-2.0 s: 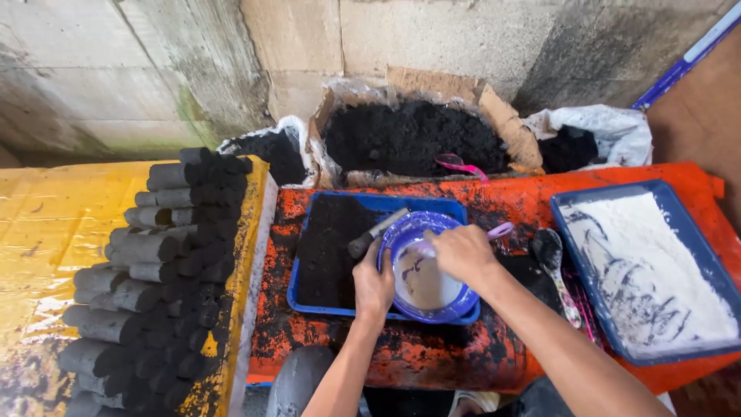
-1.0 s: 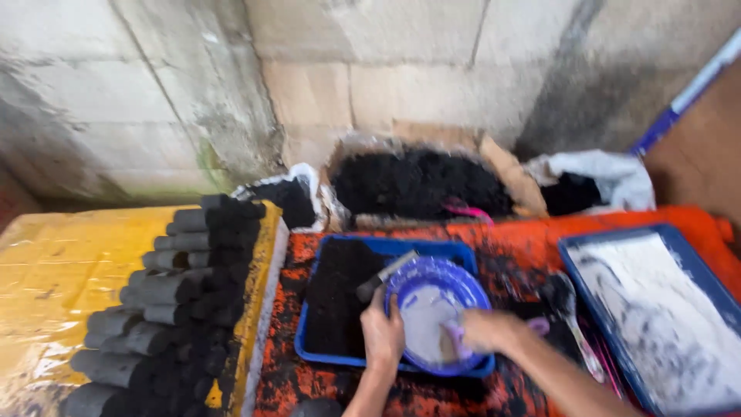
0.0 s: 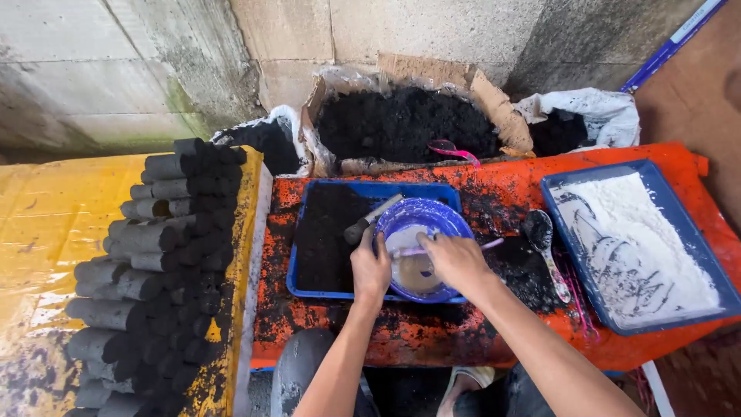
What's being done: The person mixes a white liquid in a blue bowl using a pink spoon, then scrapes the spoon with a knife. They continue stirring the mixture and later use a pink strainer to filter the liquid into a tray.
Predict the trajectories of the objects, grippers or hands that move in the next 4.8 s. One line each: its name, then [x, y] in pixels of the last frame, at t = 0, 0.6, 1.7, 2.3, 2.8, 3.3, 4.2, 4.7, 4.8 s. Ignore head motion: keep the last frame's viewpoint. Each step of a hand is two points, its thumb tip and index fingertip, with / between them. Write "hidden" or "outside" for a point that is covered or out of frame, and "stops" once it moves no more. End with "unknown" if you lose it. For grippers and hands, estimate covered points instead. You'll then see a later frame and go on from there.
pink plastic spoon: [446, 249] [462, 240] [454, 273] [461, 238] [476, 262] [444, 278] [470, 254] [457, 282] [456, 285]
right hand: [433, 252]/[422, 240] [449, 241]/[444, 228] [433, 277]/[429, 277] [450, 243]/[436, 227] [455, 272]/[452, 264] [425, 284]/[423, 283] [452, 253]/[451, 237] [438, 284]/[435, 276] [439, 288]/[435, 282]

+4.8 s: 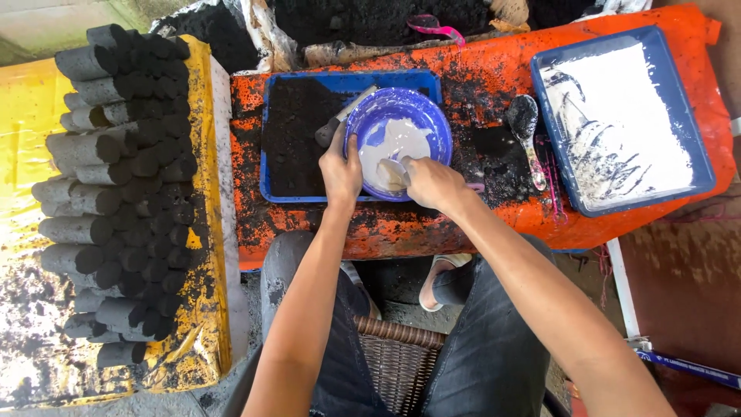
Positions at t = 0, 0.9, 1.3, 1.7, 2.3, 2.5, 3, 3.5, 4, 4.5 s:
pink plastic spoon: [428, 180] [422, 167] [435, 178] [442, 107] [462, 148] [455, 163] [419, 169] [429, 144] [470, 101] [489, 76]
right hand: [411, 184]/[408, 178] [410, 175]/[413, 180] [424, 183]/[427, 193] [435, 123]/[425, 107] [444, 159]/[446, 162] [433, 158]/[433, 161] [394, 163]/[395, 162] [406, 142]/[413, 142] [452, 112]/[451, 99] [466, 75]/[470, 66]

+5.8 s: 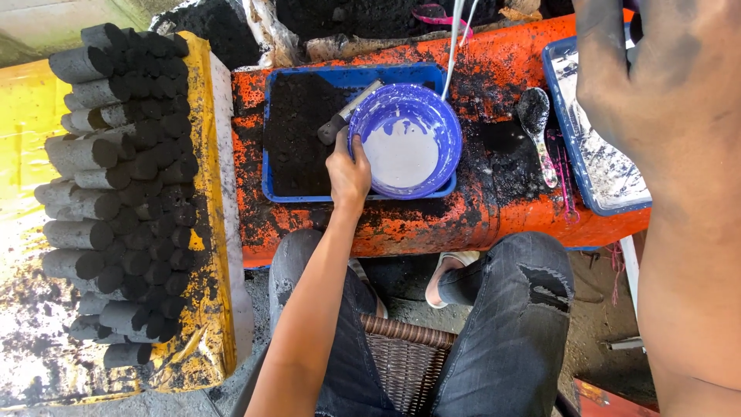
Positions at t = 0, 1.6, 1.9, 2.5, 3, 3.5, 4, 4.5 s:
pink plastic spoon: hidden hidden hidden [452, 123] [463, 120] [462, 156] [413, 161] [444, 117]

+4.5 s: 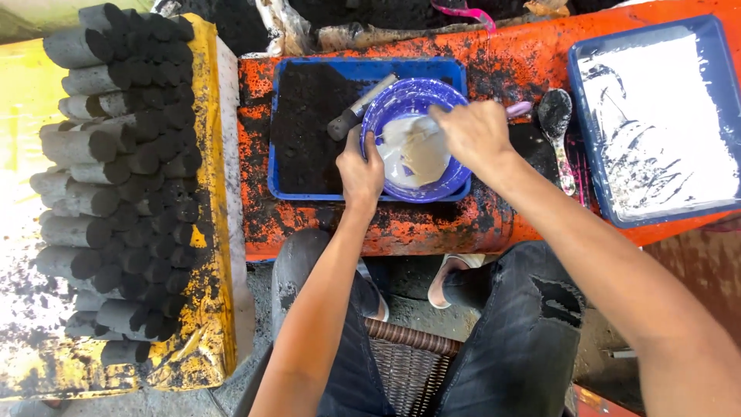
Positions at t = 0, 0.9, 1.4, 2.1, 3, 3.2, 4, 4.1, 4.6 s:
pink plastic spoon: [467, 118] [424, 157] [474, 124] [443, 170] [477, 131] [494, 145] [419, 148] [433, 141] [483, 133]
right hand: [451, 124]/[437, 120] [416, 160]/[409, 157] [450, 128]/[440, 124] [416, 175]/[416, 172] [456, 137]/[447, 130] [463, 156]/[464, 157] [405, 147]/[408, 139] [409, 141]/[405, 129] [462, 142]/[459, 141]

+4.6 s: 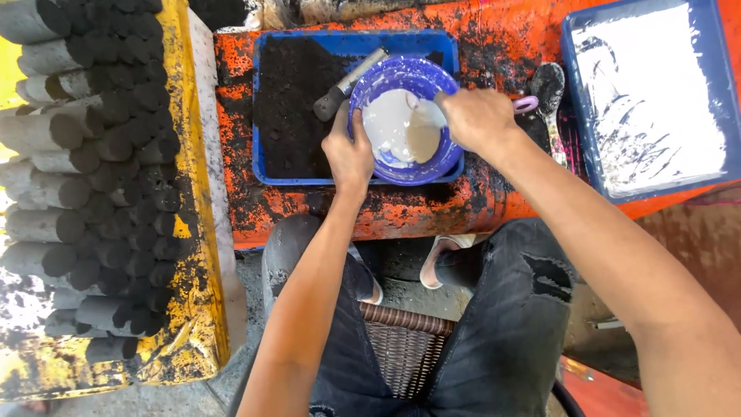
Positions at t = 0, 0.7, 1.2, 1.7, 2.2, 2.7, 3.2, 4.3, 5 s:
round blue bowl: [408, 120] [405, 120] [405, 116] [405, 121] [406, 117] [405, 119] [405, 125] [415, 131] [416, 133]
pink plastic spoon: [475, 110] [405, 123] [453, 83] [467, 142] [409, 117] [472, 92] [460, 147] [482, 110] [482, 166]
left hand: [355, 112]/[351, 102] [351, 115]/[350, 105] [355, 114]/[346, 101] [353, 118]/[348, 104] [353, 116]/[347, 101] [353, 118]/[346, 102] [351, 118]/[347, 106] [379, 159]/[341, 122] [374, 157]/[344, 121]
right hand: [454, 120]/[450, 120] [391, 133]/[394, 133] [423, 92]/[418, 78] [437, 144]/[435, 139] [393, 125]/[393, 112] [459, 112]/[448, 100] [438, 158]/[448, 156] [468, 124]/[452, 100] [452, 167]/[450, 161]

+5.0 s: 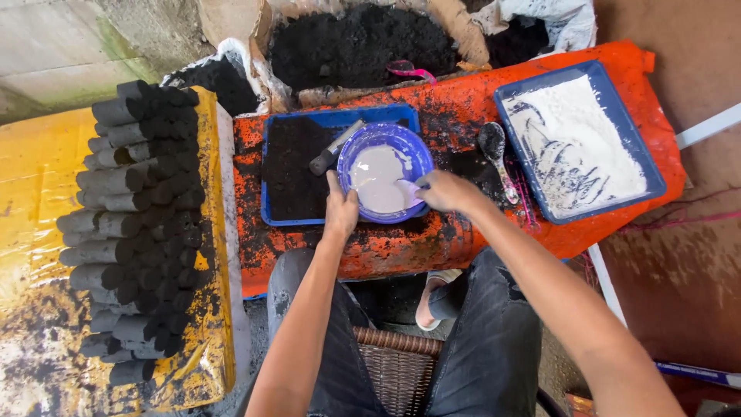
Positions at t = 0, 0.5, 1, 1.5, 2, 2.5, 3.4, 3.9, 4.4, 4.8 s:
pink plastic spoon: [438, 195] [398, 210] [414, 151] [436, 191] [391, 187] [417, 159] [408, 197] [391, 181] [430, 165] [402, 184]
right hand: [414, 196]/[415, 194] [384, 197]/[385, 196] [407, 153]/[394, 148] [418, 195]/[419, 193] [376, 187]/[381, 182] [408, 162]/[400, 152] [394, 198]/[396, 192] [382, 182]/[384, 173] [422, 174]/[415, 154] [404, 194]/[391, 177]

